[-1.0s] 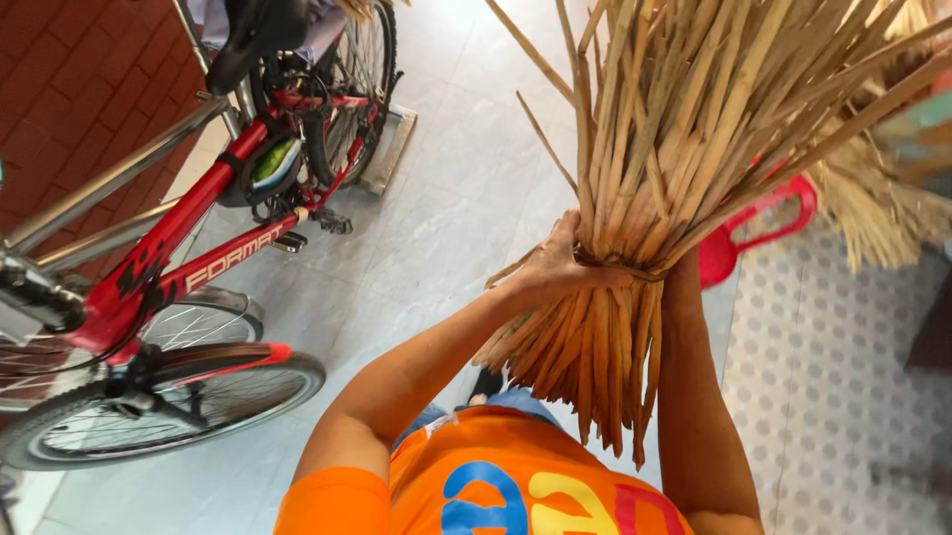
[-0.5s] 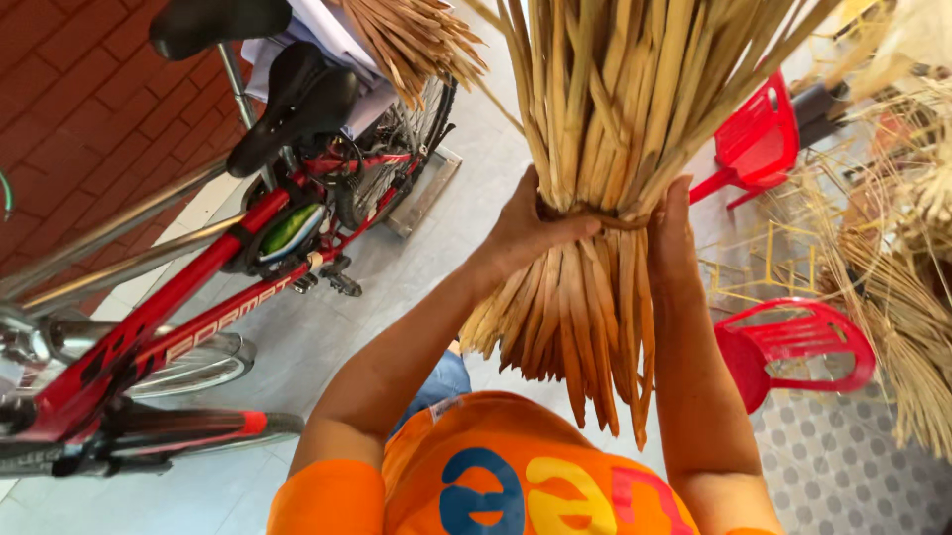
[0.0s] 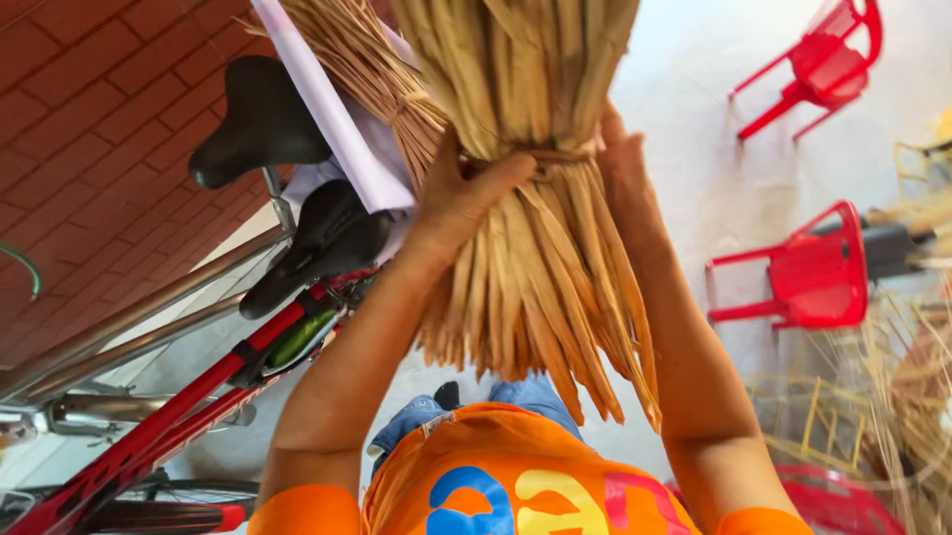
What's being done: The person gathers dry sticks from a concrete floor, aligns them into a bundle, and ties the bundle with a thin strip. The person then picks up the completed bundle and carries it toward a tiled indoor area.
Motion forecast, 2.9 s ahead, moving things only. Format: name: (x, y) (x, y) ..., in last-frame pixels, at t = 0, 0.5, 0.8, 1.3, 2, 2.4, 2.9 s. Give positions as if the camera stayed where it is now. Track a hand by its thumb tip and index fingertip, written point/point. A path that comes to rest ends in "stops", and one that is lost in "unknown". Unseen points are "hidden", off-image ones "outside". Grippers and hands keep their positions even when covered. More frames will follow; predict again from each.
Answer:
tied bundle of dry sticks: (524, 134) (375, 47) (372, 69) (378, 66) (418, 17) outside (519, 17)
left hand: (525, 164)/(478, 115) (409, 65)/(333, 64) (408, 107)/(336, 109) (413, 114)/(345, 114) (452, 113)/(402, 59) (478, 94)/(438, 52) (599, 91)/(589, 51)
right hand: (640, 123)/(578, 87) (426, 99)/(417, 78) (427, 125)/(415, 107) (429, 131)/(427, 106) (483, 138)/(476, 117) (545, 141)/(532, 139) (632, 135)/(618, 135)

